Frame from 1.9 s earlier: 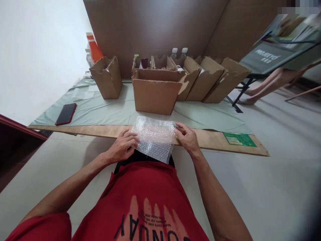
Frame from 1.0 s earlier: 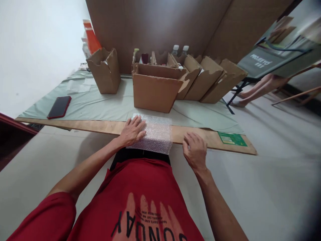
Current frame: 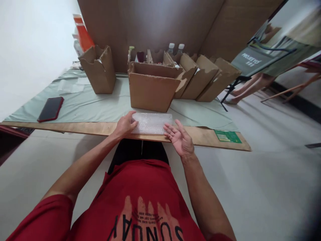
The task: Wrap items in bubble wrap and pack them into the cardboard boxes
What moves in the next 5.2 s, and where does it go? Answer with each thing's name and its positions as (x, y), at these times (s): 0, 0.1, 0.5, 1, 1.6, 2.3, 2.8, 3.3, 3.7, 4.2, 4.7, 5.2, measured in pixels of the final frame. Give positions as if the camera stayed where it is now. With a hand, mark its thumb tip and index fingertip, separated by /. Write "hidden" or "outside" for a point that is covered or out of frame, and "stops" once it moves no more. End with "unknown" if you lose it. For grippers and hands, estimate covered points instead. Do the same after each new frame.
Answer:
clear bubble wrap sheet: (151, 124) (151, 127) (148, 126) (147, 126) (145, 128) (147, 126) (146, 125) (147, 128) (148, 127) (143, 139) (148, 137) (189, 97)
left hand: (135, 123)/(136, 114) (135, 124)/(136, 113) (132, 123)/(128, 122) (129, 114)/(131, 106) (134, 151)/(142, 142) (138, 133)/(139, 133) (140, 132)/(140, 126) (140, 130)/(141, 125) (138, 132)/(136, 127) (143, 138)/(139, 133) (147, 134)/(145, 130) (146, 86)/(152, 64)
right hand: (178, 125)/(173, 119) (174, 125)/(173, 118) (163, 121)/(164, 120) (160, 132)/(164, 117) (152, 133)/(149, 137) (151, 132)/(149, 125) (153, 139)/(148, 135) (154, 131)/(153, 127) (151, 131)/(148, 127) (149, 138)/(149, 130) (152, 139)/(147, 133) (188, 95)/(184, 92)

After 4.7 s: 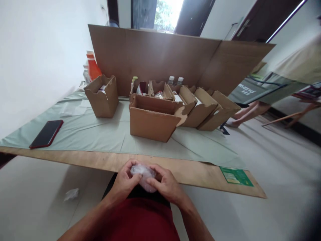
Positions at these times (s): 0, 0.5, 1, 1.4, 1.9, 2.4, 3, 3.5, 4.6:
clear bubble wrap sheet: (144, 176) (187, 136) (169, 108) (167, 115) (166, 117) (121, 87) stops
cardboard box with red snack bags: (154, 119) (154, 119) (155, 119) (155, 117) (153, 115) (156, 112) (158, 119) (166, 110) (109, 118)
left hand: (143, 176)/(141, 168) (144, 120)/(151, 103) (143, 122)/(148, 122) (142, 123)/(147, 123) (142, 123)/(146, 124) (135, 125)/(131, 107) (140, 129)/(136, 118) (148, 121)/(144, 106) (113, 149)/(95, 136)
right hand: (148, 181)/(143, 171) (188, 139)/(183, 135) (171, 106)/(172, 105) (171, 117)/(173, 120) (170, 116)/(170, 119) (190, 113)/(188, 110) (172, 127)/(174, 133) (184, 117)/(185, 122) (126, 111)/(132, 103)

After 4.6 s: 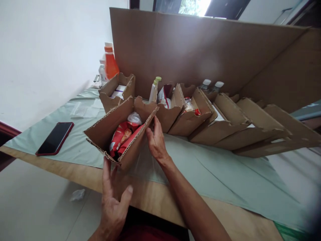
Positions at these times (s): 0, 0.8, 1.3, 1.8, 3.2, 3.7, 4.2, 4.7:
long bubble wrap strip: hidden hidden hidden hidden (106, 102) (106, 102) (106, 133) (160, 172)
cardboard box with red snack bags: (123, 134) (139, 109) (142, 103) stops
cardboard box with white and purple packs: (118, 92) (118, 92) (118, 92) (116, 102) (190, 139) (192, 141) (193, 142) (185, 139)
left hand: (126, 181)/(105, 161) (151, 140)/(137, 121) (145, 126)/(133, 109) (112, 112)/(112, 113) (131, 129)/(130, 122) (112, 101)/(107, 100) (104, 142)/(106, 135) (157, 176)/(161, 157)
right hand: (147, 127)/(152, 115) (152, 133)/(150, 129) (151, 133)/(149, 129) (150, 135)/(148, 131) (206, 159)/(206, 160) unknown

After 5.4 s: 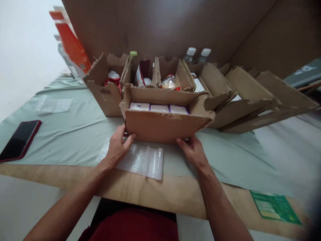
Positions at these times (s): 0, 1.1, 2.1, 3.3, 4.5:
long bubble wrap strip: (134, 159) (152, 163) (148, 158) (171, 174) (147, 163)
left hand: (133, 133)/(132, 128) (110, 154)/(108, 140) (130, 169)/(131, 151) (120, 159)/(116, 141) (137, 162)/(143, 158)
right hand: (176, 137)/(177, 132) (195, 170)/(192, 169) (167, 169)/(170, 151) (208, 167)/(211, 152) (155, 167)/(152, 161)

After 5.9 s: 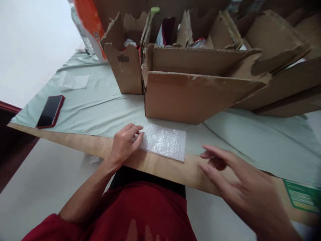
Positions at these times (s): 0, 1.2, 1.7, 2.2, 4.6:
long bubble wrap strip: (160, 141) (210, 55) (186, 90) (187, 89) (100, 49)
left hand: (142, 132)/(144, 130) (163, 52)/(168, 50) (165, 80)/(165, 80) (197, 65)/(165, 80) unknown
right hand: (204, 166)/(202, 154) (266, 40)/(275, 40) (220, 85)/(221, 85) (214, 66)/(226, 80) (134, 129)/(127, 116)

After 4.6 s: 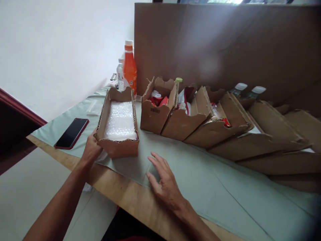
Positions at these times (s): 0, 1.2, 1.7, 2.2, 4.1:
cardboard box with white and purple packs: hidden (132, 101) (140, 109) stops
cardboard box with pale and red packets: (305, 144) (305, 144) (305, 144) (305, 144) outside
right hand: (149, 174)/(145, 158) (155, 168)/(151, 162) (149, 177)/(149, 167) (255, 230)/(240, 216) outside

